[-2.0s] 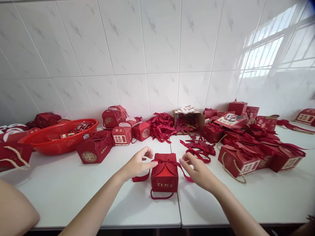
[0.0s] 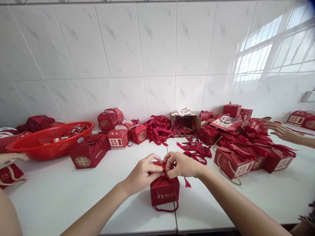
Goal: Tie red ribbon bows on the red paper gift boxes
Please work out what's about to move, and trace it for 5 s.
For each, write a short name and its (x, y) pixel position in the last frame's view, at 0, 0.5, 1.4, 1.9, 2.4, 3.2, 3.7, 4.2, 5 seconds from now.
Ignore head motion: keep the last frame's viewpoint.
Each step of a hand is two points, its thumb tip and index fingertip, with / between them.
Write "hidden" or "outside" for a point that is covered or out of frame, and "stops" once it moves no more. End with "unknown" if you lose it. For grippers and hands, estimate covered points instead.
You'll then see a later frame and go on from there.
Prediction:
red gift box with petal top and gold lettering: (164, 186) (164, 183) (164, 189) (163, 193) (215, 107) (247, 121) stops
red satin ribbon: (164, 168) (163, 170) (160, 175) (159, 178) (215, 98) hidden hidden hidden hidden
red gift box with white double-happiness panel: (118, 138) (118, 138) (118, 138) (118, 138) (118, 138) (118, 138) (119, 138) (127, 147) (155, 169)
red satin ribbon: hidden hidden hidden hidden hidden hidden (192, 148) (191, 157) (190, 129)
left hand: (162, 171)/(165, 178) (151, 168)/(151, 173) (149, 173)/(143, 180) (147, 174)/(142, 184) (141, 166)/(140, 158) (126, 142)/(109, 134) (125, 141)/(116, 136) (128, 152)/(122, 144) (150, 185)/(151, 157)
right hand: (169, 177)/(168, 177) (176, 170)/(177, 170) (179, 174)/(181, 175) (179, 207)/(167, 160) (211, 114)/(236, 104) (177, 165)/(175, 159) (175, 165)/(174, 166) (190, 150)/(190, 154) (190, 127)/(191, 127)

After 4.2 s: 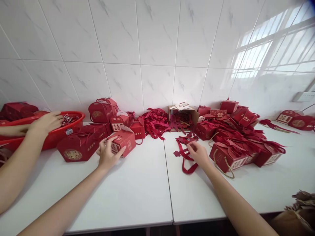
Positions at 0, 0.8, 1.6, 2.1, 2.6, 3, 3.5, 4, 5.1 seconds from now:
red gift box with white double-happiness panel: (122, 141) (154, 167) (157, 188) (157, 199) (158, 197) (157, 200) (157, 203) (156, 206) (154, 196)
red satin ribbon: (188, 152) (190, 125) (190, 157) (191, 200) (190, 199) (187, 200) (187, 202) (188, 199) (186, 197)
left hand: (123, 147)/(116, 138) (146, 181)/(148, 153) (140, 207)/(147, 162) (159, 177)/(165, 170) (163, 172)/(169, 169) (163, 170)/(167, 172) (164, 173)/(168, 171) (163, 173)/(170, 174) (144, 176)/(146, 157)
right hand: (187, 146)/(186, 149) (190, 122)/(191, 123) unknown

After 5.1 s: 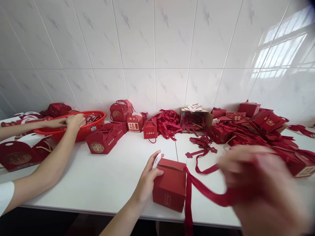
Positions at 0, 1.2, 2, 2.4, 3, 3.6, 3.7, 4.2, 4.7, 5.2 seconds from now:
red satin ribbon: (202, 187) (182, 190) (184, 191) (185, 193) (187, 178) (181, 167) (180, 167) (177, 168) (176, 166) (177, 164)
left hand: (159, 169)/(160, 152) (162, 173)/(160, 157) (165, 171)/(162, 157) (155, 158)/(158, 166) (153, 160)/(154, 164) (164, 160)/(158, 169) (165, 160)/(158, 167) (157, 162)/(152, 164) (155, 168)/(159, 162) (143, 160)/(149, 152)
right hand: (216, 161)/(206, 167) (163, 164)/(170, 169) (162, 165)/(168, 171) (161, 163)/(167, 170) (189, 174)/(194, 182) (194, 166)/(195, 161) (194, 166)/(196, 164) (200, 179)/(202, 184) (196, 182)/(194, 177) (210, 174)/(213, 175)

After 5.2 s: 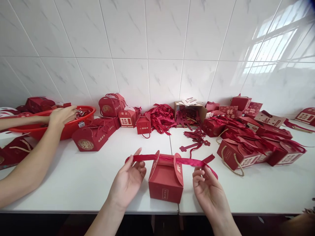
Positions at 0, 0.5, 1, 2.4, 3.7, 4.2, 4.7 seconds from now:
red gift box with white double-happiness panel: (166, 179) (166, 179) (166, 179) (166, 179) (166, 179) (166, 179) (175, 182)
red satin ribbon: (170, 159) (188, 148) (190, 140) (174, 123) (179, 140) (174, 163) (174, 165)
left hand: (134, 157)/(141, 149) (145, 122)/(149, 120) (154, 94)/(160, 98) (182, 121)/(170, 105) (151, 134)/(142, 110) (125, 159)/(129, 154) (167, 166)/(157, 161)
right hand: (203, 168)/(206, 168) (213, 122)/(212, 118) (204, 91)/(200, 99) (181, 121)/(177, 133) (214, 135)/(204, 136) (228, 154)/(226, 153) (183, 164)/(180, 153)

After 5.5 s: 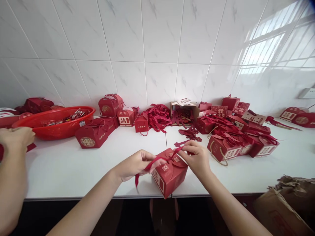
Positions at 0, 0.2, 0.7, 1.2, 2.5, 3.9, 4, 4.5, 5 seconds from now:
red gift box with white double-happiness panel: (169, 173) (169, 176) (166, 175) (164, 172) (176, 149) (220, 110) stops
red satin ribbon: (165, 158) (165, 156) (167, 157) (163, 158) (176, 136) hidden hidden hidden hidden
red gift box with rounded flaps and gold emblem: (141, 123) (141, 123) (141, 123) (141, 123) (141, 123) (142, 121) (141, 121) (145, 148) (154, 172)
left hand: (162, 164)/(160, 172) (162, 155)/(169, 157) (161, 158)/(170, 161) (154, 155)/(154, 161) (144, 154)/(139, 139) (149, 122)/(140, 118) (147, 122)/(139, 118) (141, 153)/(136, 133) (142, 190)/(142, 153)
right hand: (179, 150)/(178, 155) (166, 156)/(167, 160) (170, 163)/(173, 163) (177, 158)/(179, 160) (185, 153)/(186, 130) (173, 161)/(166, 161) (173, 162)/(166, 162) (195, 137)/(195, 134) (189, 131)/(192, 130)

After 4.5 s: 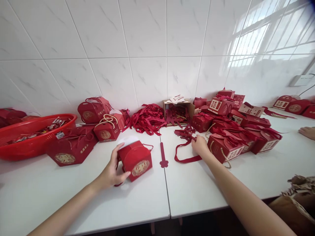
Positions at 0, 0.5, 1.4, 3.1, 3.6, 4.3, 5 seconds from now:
red gift box with rounded flaps and gold emblem: (135, 161) (145, 195) (146, 195) (146, 195) (146, 195) (149, 193) (153, 195)
red satin ribbon: (186, 159) (186, 159) (168, 146) (180, 225) (175, 221) (169, 215) (179, 197)
left hand: (130, 168)/(123, 144) (132, 222)/(129, 171) (130, 170)/(130, 145) unknown
right hand: (192, 139)/(192, 135) (186, 132)/(188, 131) (161, 150)/(165, 146) outside/(187, 229) outside (158, 201)/(168, 219) (165, 186)/(179, 203)

